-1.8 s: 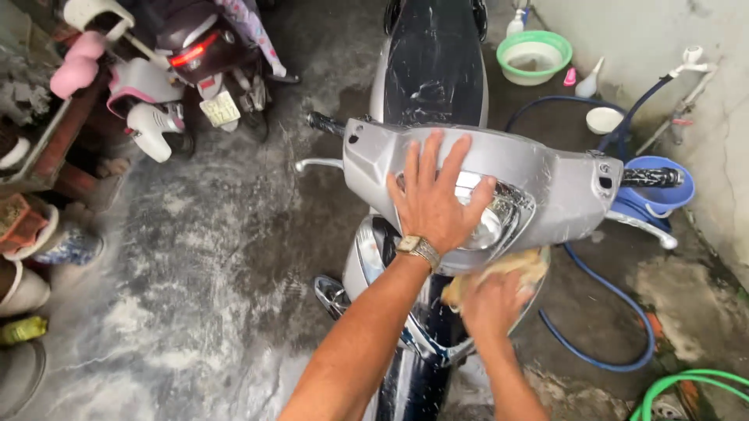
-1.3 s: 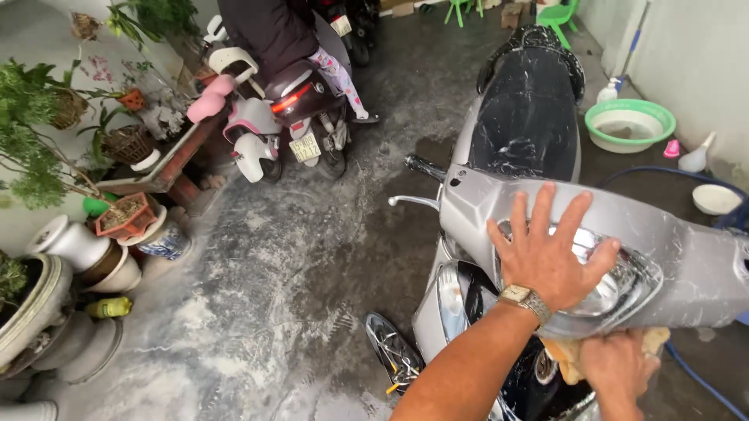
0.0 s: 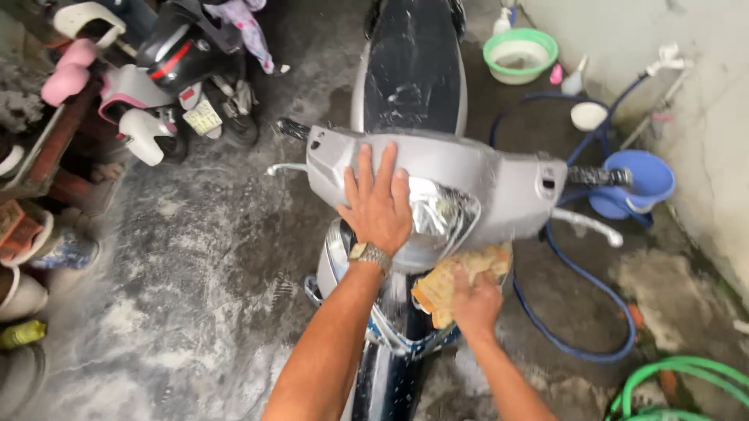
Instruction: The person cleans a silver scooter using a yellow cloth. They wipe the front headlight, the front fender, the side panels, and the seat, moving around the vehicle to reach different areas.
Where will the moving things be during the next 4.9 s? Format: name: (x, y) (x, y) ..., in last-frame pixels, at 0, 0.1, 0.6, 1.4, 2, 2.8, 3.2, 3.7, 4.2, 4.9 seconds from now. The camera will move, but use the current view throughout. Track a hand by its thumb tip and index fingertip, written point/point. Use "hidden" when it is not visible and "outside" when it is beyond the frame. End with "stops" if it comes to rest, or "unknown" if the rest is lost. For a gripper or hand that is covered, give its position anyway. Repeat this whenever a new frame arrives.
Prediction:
yellow cloth: (459, 278) (481, 286) (479, 201) (480, 178) (470, 178) (483, 198) (506, 205) (470, 276) (487, 274) (484, 266)
left hand: (399, 176)/(392, 146) (410, 178)/(418, 150) (438, 177)/(411, 131) (414, 178)/(397, 130) (393, 176)/(379, 134) (436, 189)/(409, 135) (455, 183)/(417, 126) (449, 167)/(413, 123) (450, 168)/(406, 121) (443, 165)/(405, 122)
right hand: (459, 270)/(470, 282) (480, 284)/(486, 285) (452, 202)/(479, 207) (444, 186)/(469, 149) (444, 185)/(464, 144) (457, 184)/(504, 186) (486, 200)/(524, 204) (459, 272)/(471, 259) (480, 248)/(497, 239) (491, 234)/(497, 237)

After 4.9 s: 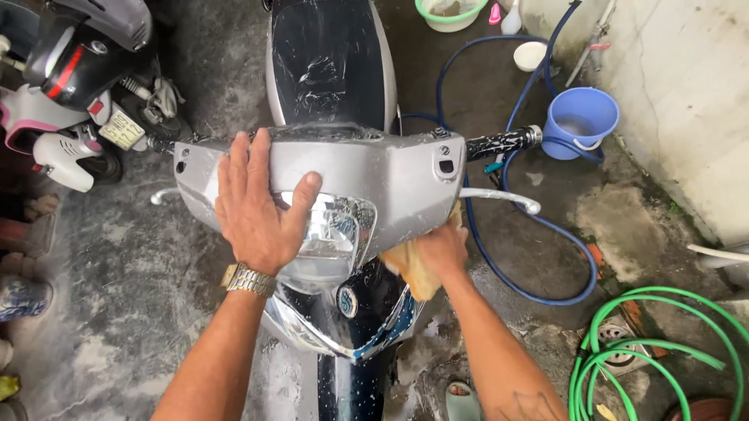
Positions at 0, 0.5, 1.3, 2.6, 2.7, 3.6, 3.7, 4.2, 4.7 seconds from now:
yellow cloth: (415, 260) (407, 268) (376, 287) (408, 296) (416, 309) (416, 343) (411, 329) (394, 275) (347, 312)
left hand: (315, 177)/(262, 132) (288, 181)/(257, 145) (339, 288)/(308, 249) (325, 285)/(313, 295) (325, 286)/(325, 266) (319, 289)/(308, 272) (318, 284)/(305, 287) (324, 284)/(311, 273) (273, 356)/(273, 304)
right hand: (415, 225)/(428, 223) (388, 257)/(410, 281) (349, 281)/(392, 251) (407, 285)/(440, 286) (434, 276)/(418, 307) (434, 323)/(426, 320) (422, 314)/(413, 309) (368, 264)/(393, 253) (316, 306)/(349, 299)

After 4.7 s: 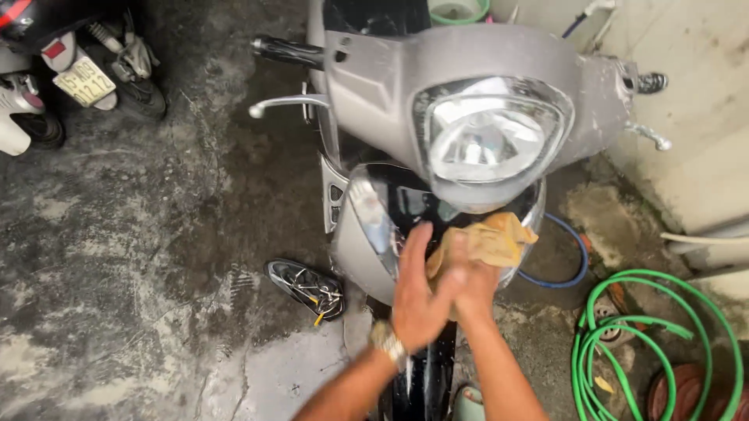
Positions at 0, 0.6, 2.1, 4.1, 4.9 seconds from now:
yellow cloth: (482, 246) (410, 228) (399, 226) (396, 257) (416, 305)
left hand: (456, 272)/(425, 227) (417, 233)/(388, 194) (385, 206)/(343, 172) (408, 282)/(382, 228) (408, 324)/(410, 301)
right hand: (459, 236)/(468, 239) (439, 272)/(435, 231) (442, 123)/(480, 54) (478, 132)/(545, 132) (425, 302)/(445, 274)

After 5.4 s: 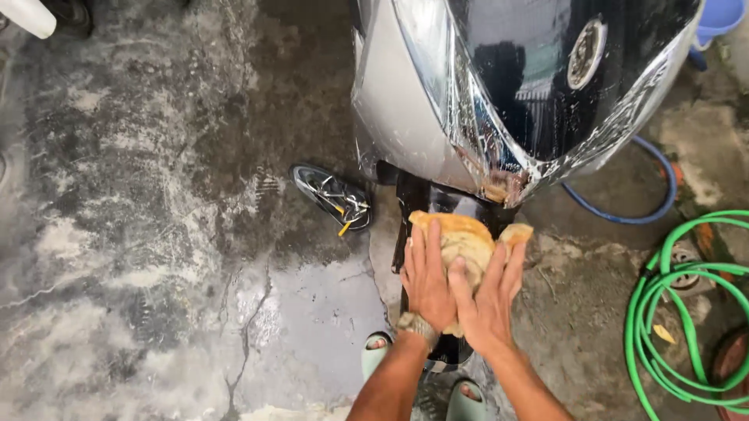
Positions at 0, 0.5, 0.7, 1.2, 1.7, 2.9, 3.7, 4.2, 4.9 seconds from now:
yellow cloth: (465, 255) (462, 264) (464, 276) (465, 259) (459, 253) (443, 307) (470, 276) (479, 278) (483, 275)
left hand: (460, 258)/(434, 221) (455, 274)/(436, 237) (456, 277)/(433, 240) (455, 262)/(432, 225) (461, 225)/(437, 181) (434, 288)/(414, 243) (446, 332)/(433, 302) (469, 339)/(460, 298) (484, 335)/(451, 284)
right hand: (451, 269)/(502, 241) (473, 277)/(496, 252) (471, 277)/(507, 251) (465, 262)/(505, 231) (473, 235)/(508, 194) (425, 305)/(464, 256) (466, 273)/(494, 237) (474, 283)/(482, 250) (482, 280)/(488, 252)

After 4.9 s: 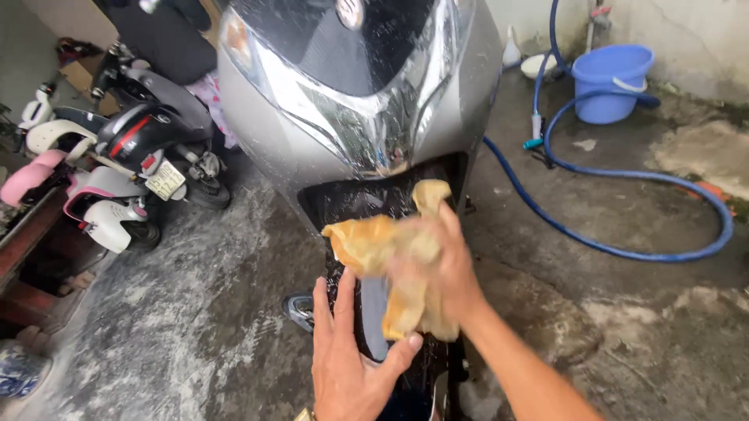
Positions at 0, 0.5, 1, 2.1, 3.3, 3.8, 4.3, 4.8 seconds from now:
yellow cloth: (400, 260) (428, 221) (387, 306) (329, 244) (317, 276) (324, 347) (340, 355) (336, 373)
left hand: (417, 340)/(348, 270) (394, 322)/(352, 274) (328, 310)/(334, 289) (313, 248)/(290, 208) (310, 288)/(302, 230) (313, 360)/(303, 312) (325, 345)/(337, 332) (319, 366)/(332, 337)
right hand: (393, 260)/(399, 231) (430, 205)/(433, 185) (361, 302)/(353, 260) (344, 220)/(367, 197) (321, 254)/(338, 210) (311, 288)/(336, 225) (325, 310)/(334, 255) (326, 308)/(337, 255)

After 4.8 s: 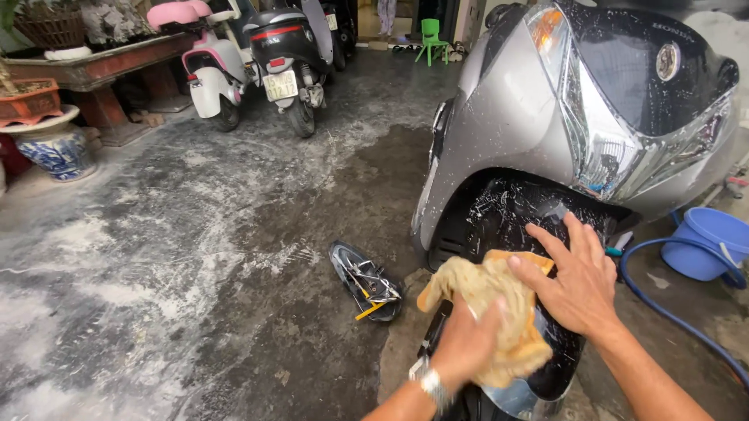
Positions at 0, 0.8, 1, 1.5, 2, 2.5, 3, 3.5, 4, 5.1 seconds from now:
yellow cloth: (491, 313) (508, 321) (523, 302) (525, 324) (537, 322) (519, 319) (523, 338) (530, 334) (540, 353) (524, 348)
left hand: (499, 299)/(485, 287) (544, 326)/(476, 279) (560, 325)/(508, 281) (596, 366)/(561, 271) (580, 339)/(553, 257) (523, 298)/(495, 249) (547, 328)/(491, 247) (558, 343)/(495, 255) (580, 370)/(512, 267) (565, 356)/(523, 265)
right hand: (514, 262)/(527, 229) (534, 264)/(523, 237) (556, 247)/(550, 218) (546, 270)/(532, 254) (565, 246)/(545, 230) (542, 249)/(535, 235) (539, 250)/(532, 236) (530, 253)/(533, 231) (547, 251)/(540, 234) (559, 240)/(545, 224)

